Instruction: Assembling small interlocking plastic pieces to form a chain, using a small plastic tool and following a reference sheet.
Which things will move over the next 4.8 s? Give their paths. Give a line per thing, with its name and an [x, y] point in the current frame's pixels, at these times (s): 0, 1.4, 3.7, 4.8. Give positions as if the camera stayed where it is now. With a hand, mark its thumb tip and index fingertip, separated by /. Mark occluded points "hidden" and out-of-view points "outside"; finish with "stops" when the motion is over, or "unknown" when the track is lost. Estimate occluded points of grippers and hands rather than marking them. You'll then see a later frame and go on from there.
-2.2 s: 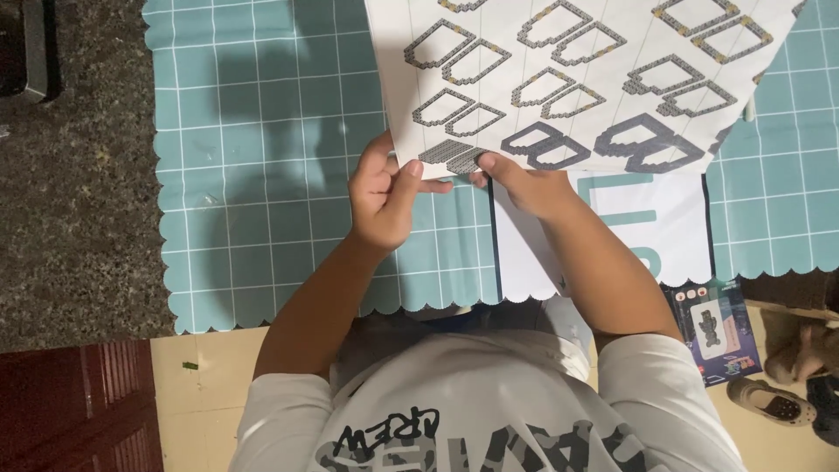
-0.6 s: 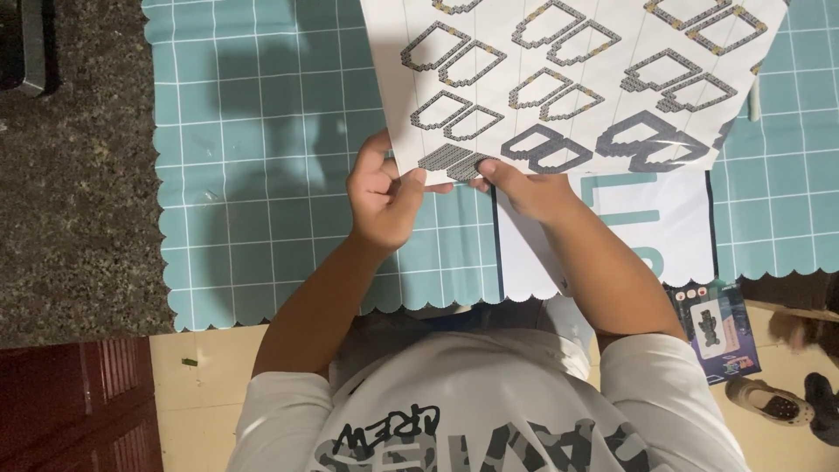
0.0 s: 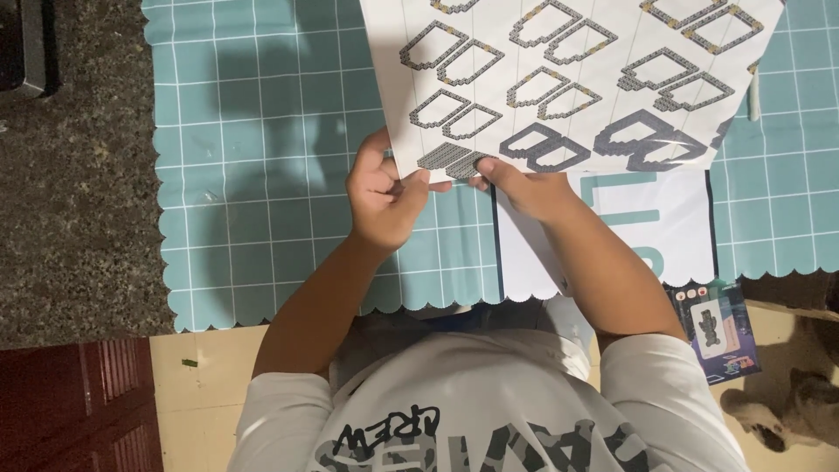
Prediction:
white printed instruction sheet: [569, 72] [570, 72] [555, 95] [555, 95]
left hand: [422, 174]/[407, 128] [424, 172]/[405, 125] [426, 140]/[428, 121] [391, 115]/[398, 109]
right hand: [480, 165]/[476, 175] [497, 161]/[492, 166] unknown

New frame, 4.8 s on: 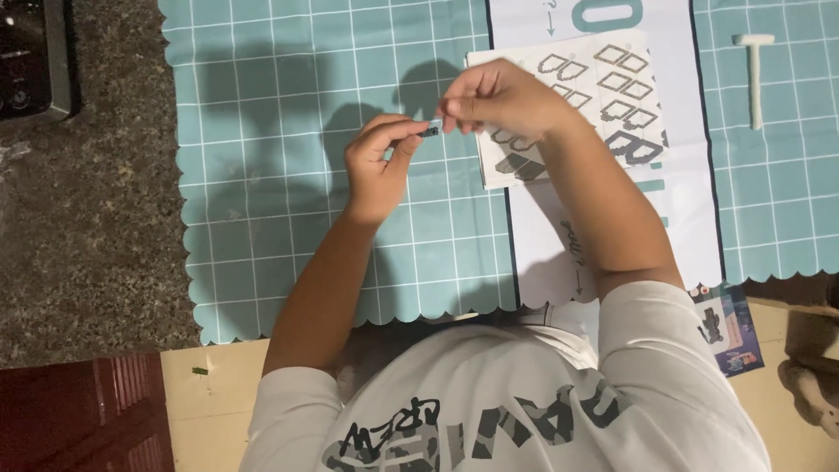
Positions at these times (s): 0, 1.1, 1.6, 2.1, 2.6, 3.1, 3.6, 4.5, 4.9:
short black interlocking brick: [429, 131] [437, 176] [437, 176] [437, 176] [437, 176] [437, 176] [437, 176] [408, 191] [408, 190]
left hand: [418, 133]/[425, 127] [436, 183]/[438, 167] [437, 183]/[440, 167] [435, 180]/[438, 165] [436, 180]/[437, 166] [436, 182]/[437, 168] [434, 186]/[436, 174] [414, 198]/[409, 193] [417, 193]/[412, 192]
right hand: [446, 104]/[443, 114] outside unknown

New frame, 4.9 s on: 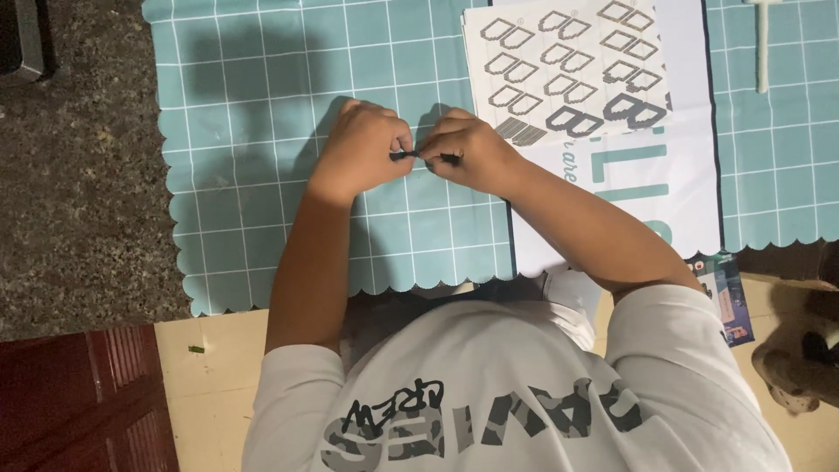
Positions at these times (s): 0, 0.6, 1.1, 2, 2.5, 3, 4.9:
white printed instruction sheet: [568, 69] [568, 69] [568, 69] [559, 83] [577, 75] [588, 107] [576, 93]
left hand: [410, 157]/[405, 156] [413, 158]/[408, 155] [396, 149]/[387, 129] [474, 209]/[473, 155] [461, 165]/[445, 99] [457, 211]/[468, 189] [459, 187]/[461, 166]
right hand: [427, 154]/[421, 160] [432, 154]/[428, 151] [529, 68]/[522, 55] [616, 73]/[662, 52] unknown

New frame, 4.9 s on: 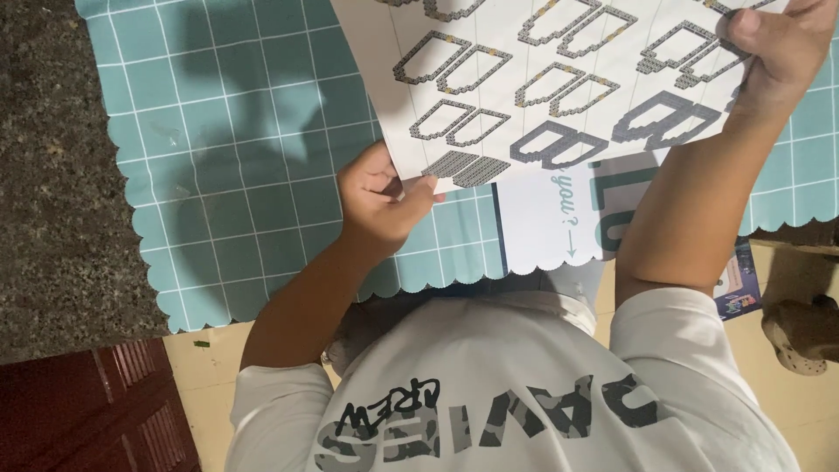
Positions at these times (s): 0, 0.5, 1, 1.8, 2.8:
white printed instruction sheet: [558, 66] [558, 65] [557, 66] [583, 71] [595, 59]
left hand: [433, 180]/[433, 157] [436, 181]/[431, 155] [436, 183]/[431, 157] [452, 205]/[451, 183] [392, 142]/[384, 110]

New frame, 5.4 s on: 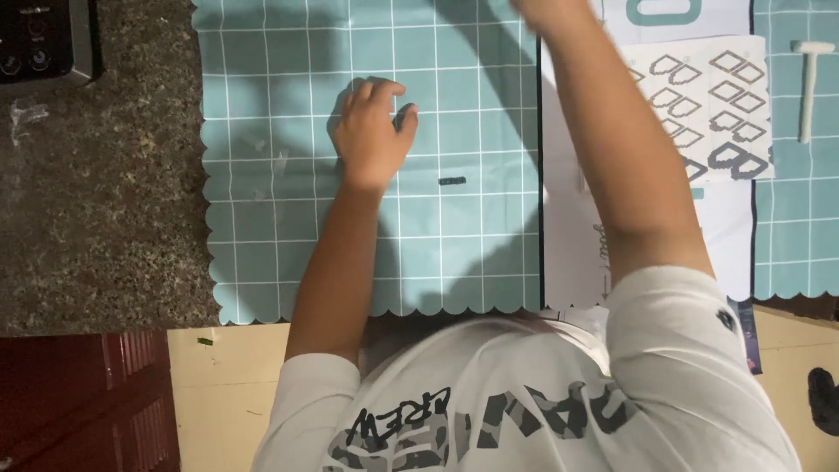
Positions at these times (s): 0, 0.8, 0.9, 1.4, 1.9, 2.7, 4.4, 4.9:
short black interlocking brick: hidden [444, 130] [428, 141] [431, 159] [432, 156] [439, 169] stops
short black interlocking brick: hidden [458, 118] [456, 129] [456, 162] stops
left hand: [409, 108]/[400, 95] [435, 140]/[448, 119] [415, 145]/[432, 130] [424, 169]/[433, 150] [426, 162]/[429, 155] [437, 171]/[437, 168] [432, 162]/[435, 133] [432, 163]/[424, 147]
right hand: outside [452, 124]/[463, 119] [450, 138]/[459, 135] [461, 177]/[456, 161] [461, 167]/[459, 163] [463, 167]/[459, 164] unknown

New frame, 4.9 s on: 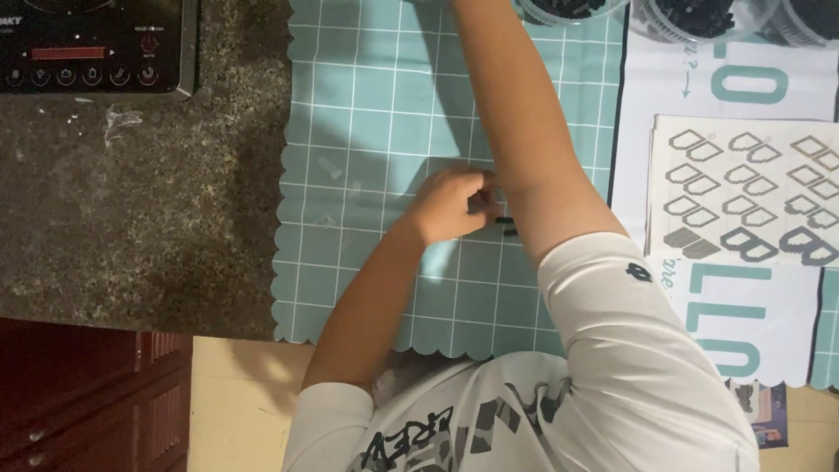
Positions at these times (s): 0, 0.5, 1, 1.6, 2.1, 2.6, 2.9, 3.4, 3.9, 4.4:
small white plastic mallet: outside outside outside outside outside [682, 200] [563, 205] [564, 199] [558, 191] [558, 191]
left hand: [502, 216]/[495, 199] [499, 209]/[507, 192] [497, 228]/[508, 212] [494, 242]/[505, 210] [495, 239]/[504, 206] [496, 236]/[505, 209] [500, 235]/[502, 210] [499, 231]/[503, 214] [500, 220]/[499, 216] [502, 237]/[503, 222]

